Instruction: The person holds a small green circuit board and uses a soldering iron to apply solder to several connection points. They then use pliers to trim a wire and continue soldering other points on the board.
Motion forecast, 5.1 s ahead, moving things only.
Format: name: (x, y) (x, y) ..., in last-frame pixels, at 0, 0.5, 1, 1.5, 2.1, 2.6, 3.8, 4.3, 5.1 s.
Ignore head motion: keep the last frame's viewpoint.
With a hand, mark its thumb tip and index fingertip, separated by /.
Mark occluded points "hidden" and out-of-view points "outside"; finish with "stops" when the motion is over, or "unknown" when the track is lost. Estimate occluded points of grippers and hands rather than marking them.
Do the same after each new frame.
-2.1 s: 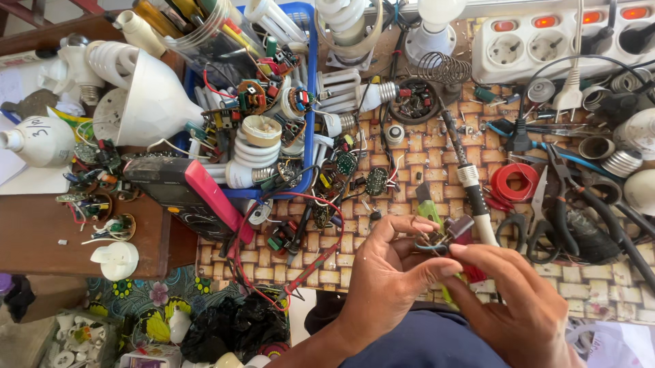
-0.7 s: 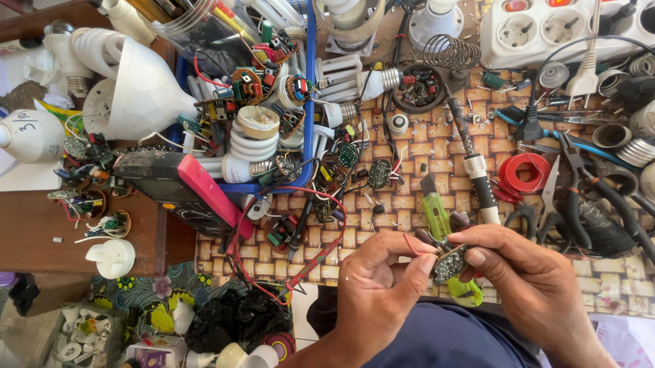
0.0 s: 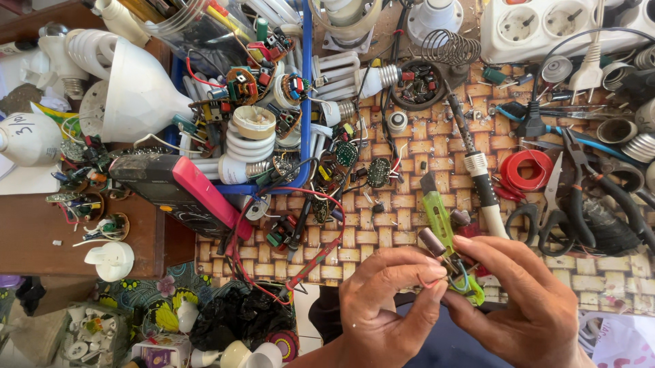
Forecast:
small green circuit board: (454, 270) (459, 279) (458, 281) (451, 279) (456, 276) (455, 280) (461, 285) (467, 286) (469, 283)
left hand: (442, 285)/(439, 274) (447, 303)/(447, 290) (450, 294)/(443, 282) (441, 282)/(441, 273) (432, 275)/(430, 274) (434, 277)/(432, 276) (450, 304)/(443, 293) (434, 288)/(433, 283) (441, 284)/(441, 280)
right hand: (440, 287)/(464, 243) (448, 291)/(467, 247) (452, 306)/(455, 244) (454, 303)/(444, 233) (457, 304)/(454, 247) (462, 306)/(447, 249) (469, 304)/(448, 251) (474, 319)/(463, 256) (472, 311)/(469, 257)

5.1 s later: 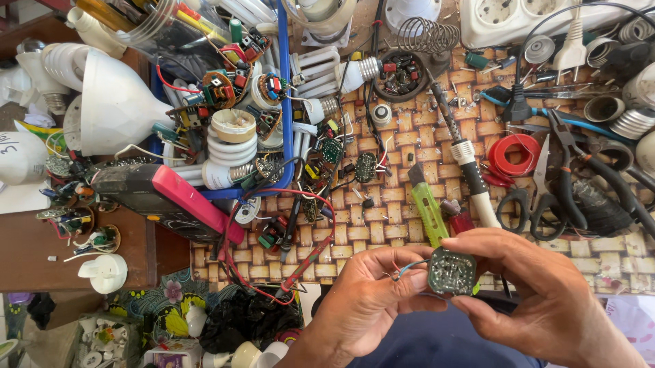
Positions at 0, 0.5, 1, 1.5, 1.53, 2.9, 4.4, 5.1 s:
small green circuit board: (451, 273) (397, 218) (374, 205) (352, 203) (351, 203) (346, 214) (339, 195) (344, 199)
soldering iron with white collar: (463, 152) (463, 152) (470, 176) (490, 259) (489, 259) (484, 267) (463, 265) (469, 268)
left hand: (423, 276)/(424, 271) (382, 248)/(375, 228) (358, 223)/(348, 217) (347, 220)/(328, 225) (346, 221)/(327, 227) (332, 227)/(326, 231) (338, 215)/(319, 231) (338, 220)/(317, 227)
right hand: (456, 301)/(450, 247) (483, 198)/(489, 174) (475, 201)/(489, 173) (481, 275)/(501, 247) (481, 276)/(500, 248) (487, 292)/(498, 257) (459, 288)/(476, 253) (466, 289)/(480, 253)

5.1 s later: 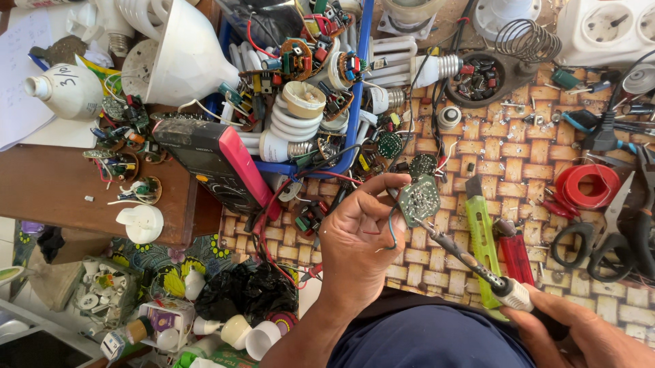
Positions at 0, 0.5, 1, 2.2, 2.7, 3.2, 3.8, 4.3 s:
small green circuit board: (419, 200) (426, 205) (466, 224) (532, 270) (525, 276) (512, 274) (504, 272) (490, 262)
soldering iron with white collar: (514, 294) (517, 296) (568, 276) (577, 275) (568, 272) (547, 266) (535, 275) (524, 261)
left hand: (406, 220)/(385, 223) (408, 218)/(393, 225) (440, 237)/(433, 233) (517, 288)/(516, 276) (520, 306)/(509, 286) (500, 294)/(493, 277) (488, 276)/(483, 275) (481, 271)/(462, 254)
right hand: (510, 316)/(532, 282) (513, 313)/(532, 285) (512, 288)/(554, 254) (526, 303)/(541, 244) (535, 305)/(528, 249) (526, 305)/(515, 243) (495, 302)/(521, 248) (504, 289)/(513, 229)

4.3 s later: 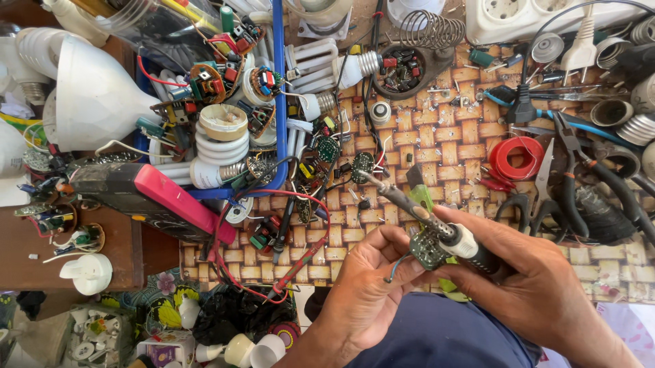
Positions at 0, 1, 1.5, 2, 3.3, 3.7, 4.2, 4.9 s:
small green circuit board: (430, 247) (358, 214) (344, 213) (349, 216) (353, 221) (356, 217) (365, 226) (429, 263)
soldering iron with white collar: (460, 241) (477, 263) (466, 271) (465, 271) (474, 274) (473, 275) (484, 273) (466, 266)
left hand: (421, 259)/(404, 244) (355, 233)/(345, 199) (343, 232)/(327, 200) (347, 235)/(331, 201) (348, 239)/(335, 208) (353, 235)/(338, 203) (361, 243)/(354, 208) (417, 272)/(396, 261)
right hand: (446, 272)/(445, 212) (470, 278)/(470, 232) (463, 289)/(461, 243) (461, 287)/(458, 242) (469, 293)/(467, 245) (468, 293)/(469, 245) (467, 283)/(472, 239) (422, 286)/(447, 234)

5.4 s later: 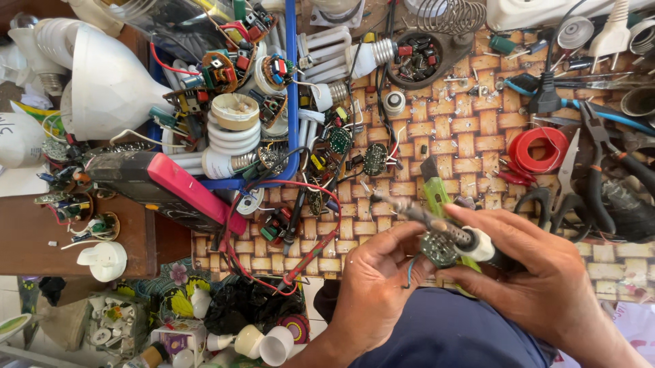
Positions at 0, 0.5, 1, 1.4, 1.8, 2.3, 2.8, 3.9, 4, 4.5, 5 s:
small green circuit board: (441, 246) (449, 241) (442, 240) (388, 206) (374, 204) (379, 209) (374, 218) (371, 205) (371, 205) (371, 209) (370, 211)
soldering iron with white collar: (476, 243) (485, 233) (477, 233) (497, 247) (495, 255) (493, 258) (487, 265) (476, 265) stops
left hand: (435, 258)/(436, 228) (420, 250)/(420, 232) (414, 242)/(406, 235) (359, 213)/(354, 208) (349, 208)/(349, 199) (353, 214)/(352, 211) (348, 224)/(348, 219) (347, 216)/(345, 204) (347, 214)/(349, 201) (351, 216)/(346, 213) (354, 222)/(348, 221)
right hand: (442, 277)/(455, 212) (445, 272)/(475, 222) (435, 273)/(473, 220) (489, 258)/(493, 221) (484, 272)/(492, 228) (483, 276)/(490, 230) (476, 281)/(483, 235) (470, 277)/(472, 233) (471, 274)/(472, 232) (469, 280)/(469, 233) (470, 279)/(471, 235)

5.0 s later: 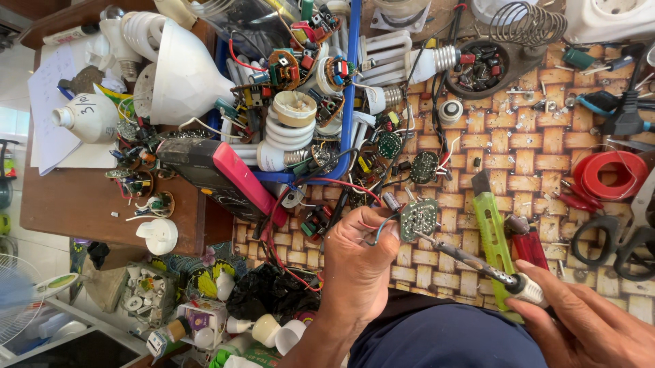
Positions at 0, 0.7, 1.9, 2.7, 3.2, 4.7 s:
small green circuit board: (418, 220) (424, 220) (502, 257) (498, 255) (499, 266) (518, 281)
soldering iron with white collar: (525, 288) (543, 292) (558, 266) (547, 248) (560, 260) (550, 269)
left hand: (401, 228)/(394, 227) (401, 224)/(392, 223) (466, 265)/(465, 257) (475, 275)/(470, 270) (470, 259)/(472, 256) (502, 305)/(499, 294)
right hand: (516, 303)/(521, 257) (529, 306)/(539, 256) (502, 286)/(519, 239) (504, 285)/(505, 237) (489, 302)/(515, 248) (533, 309)/(503, 251)

